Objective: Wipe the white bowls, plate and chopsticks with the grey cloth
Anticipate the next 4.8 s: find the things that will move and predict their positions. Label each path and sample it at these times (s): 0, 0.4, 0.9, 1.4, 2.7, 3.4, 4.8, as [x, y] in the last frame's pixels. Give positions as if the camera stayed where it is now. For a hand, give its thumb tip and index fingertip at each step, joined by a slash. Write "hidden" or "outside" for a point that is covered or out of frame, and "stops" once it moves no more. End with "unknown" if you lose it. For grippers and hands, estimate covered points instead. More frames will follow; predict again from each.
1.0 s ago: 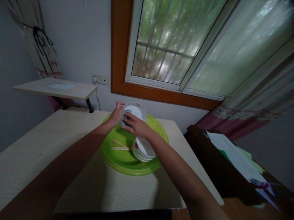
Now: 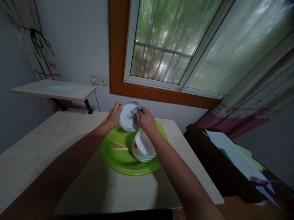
grey cloth: [136, 115] [128, 127] [127, 117] [133, 120] [134, 121] [126, 123] [131, 129]
left hand: [121, 106]/[124, 106] [119, 104]/[121, 104] [125, 108]/[126, 110] [119, 104]/[121, 105] [118, 104]/[118, 102] [122, 107]/[121, 106] [116, 103]/[115, 102]
right hand: [136, 113]/[136, 114] [128, 123]/[128, 127] [128, 122]/[125, 114] [135, 119]/[135, 118] [136, 120]/[136, 120] [124, 126]/[122, 125] [129, 123]/[131, 124]

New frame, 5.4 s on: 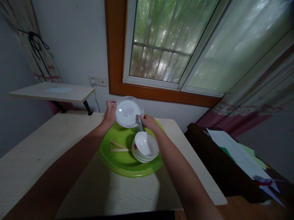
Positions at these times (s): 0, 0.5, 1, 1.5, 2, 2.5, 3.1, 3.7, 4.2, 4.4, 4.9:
white patterned plate: [130, 112] [131, 113] [131, 116] [128, 124] [128, 119] [125, 113] [123, 110] [125, 108] stops
grey cloth: [140, 123] [142, 123] [142, 122] [139, 123] [138, 120] [131, 118] [128, 119] [116, 128] [130, 116] [124, 123] [121, 129]
left hand: [115, 104]/[115, 103] [120, 107]/[120, 106] [121, 109]/[121, 112] [126, 112]/[126, 114] [122, 108]/[123, 110] [116, 103]/[117, 105] [112, 101]/[114, 103] [114, 101]/[116, 103] stops
right hand: [138, 115]/[139, 119] [142, 112]/[142, 117] [143, 113]/[143, 117] [138, 115]/[140, 118] [140, 111]/[142, 116] [137, 114]/[136, 113] [132, 122]/[129, 119] [122, 130]/[118, 126] [131, 120]/[131, 116] [126, 124]/[125, 121] [125, 126]/[123, 122]

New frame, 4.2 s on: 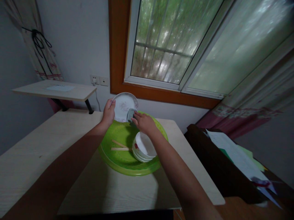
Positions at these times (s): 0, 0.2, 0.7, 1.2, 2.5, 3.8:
white patterned plate: [125, 107] [125, 107] [127, 108] [125, 108] [127, 119] [127, 118]
grey cloth: [131, 116] [125, 122] [122, 128] [130, 112] [132, 111] [134, 112]
left hand: [114, 100]/[117, 101] [114, 100]/[116, 100] [115, 101]/[118, 100] [115, 101]/[117, 101] [123, 105]/[125, 109] [123, 105]/[124, 109]
right hand: [132, 119]/[132, 115] [128, 124]/[126, 121] [126, 125]/[124, 121] [134, 120]/[134, 112] [135, 120]/[135, 109] [135, 118]/[135, 117]

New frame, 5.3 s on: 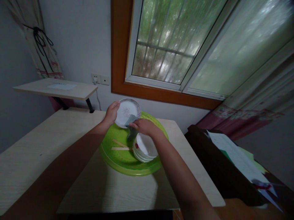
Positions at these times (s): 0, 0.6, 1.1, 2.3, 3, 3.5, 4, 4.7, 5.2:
white patterned plate: [127, 113] [128, 115] [128, 115] [127, 116] [129, 116] [130, 118] stops
grey cloth: [132, 121] [134, 119] [123, 124] [131, 131] [129, 140] stops
left hand: [120, 103]/[122, 104] [120, 103]/[122, 106] [121, 104]/[122, 108] [121, 104]/[123, 107] [121, 104]/[123, 106] [125, 109]/[124, 109] [124, 107]/[123, 112] stops
right hand: [130, 124]/[133, 128] [134, 124]/[136, 125] [123, 135]/[119, 128] [130, 122]/[135, 125] [140, 115]/[141, 120] [141, 115]/[141, 119] stops

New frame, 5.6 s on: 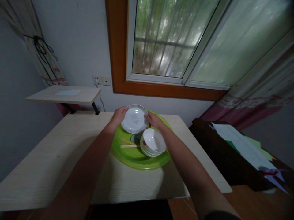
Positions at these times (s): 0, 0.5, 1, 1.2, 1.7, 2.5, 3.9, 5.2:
grey cloth: [136, 138] [136, 138] [136, 138] [136, 138] [136, 138] [136, 138] hidden [140, 124]
left hand: [128, 108]/[128, 112] [128, 109]/[129, 113] [129, 110]/[129, 112] [130, 110]/[130, 111] [130, 110]/[130, 113] [125, 106]/[126, 109] [128, 107]/[128, 110] [134, 114]/[135, 115]
right hand: [145, 115]/[145, 116] [145, 116]/[144, 118] [145, 117]/[144, 119] [146, 118]/[145, 118] [145, 119]/[145, 119] [147, 123]/[145, 124] unknown

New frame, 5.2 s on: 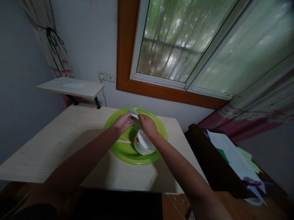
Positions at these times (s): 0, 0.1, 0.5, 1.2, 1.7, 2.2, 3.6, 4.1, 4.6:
white patterned plate: [134, 115] [133, 115] [130, 116] [129, 118] [128, 119] [129, 119] [127, 116] stops
grey cloth: [137, 123] [137, 122] [131, 113] [146, 123] [145, 124] hidden [132, 112] [136, 114] [132, 112]
left hand: [133, 113]/[134, 114] [133, 113]/[134, 114] [129, 114]/[129, 110] [125, 112]/[126, 110] [124, 113]/[124, 111] [123, 113]/[124, 111] [121, 111]/[122, 109] stops
right hand: [140, 121]/[138, 117] [140, 121]/[137, 117] [131, 125]/[130, 116] [150, 115]/[152, 116] [149, 119]/[151, 118] unknown

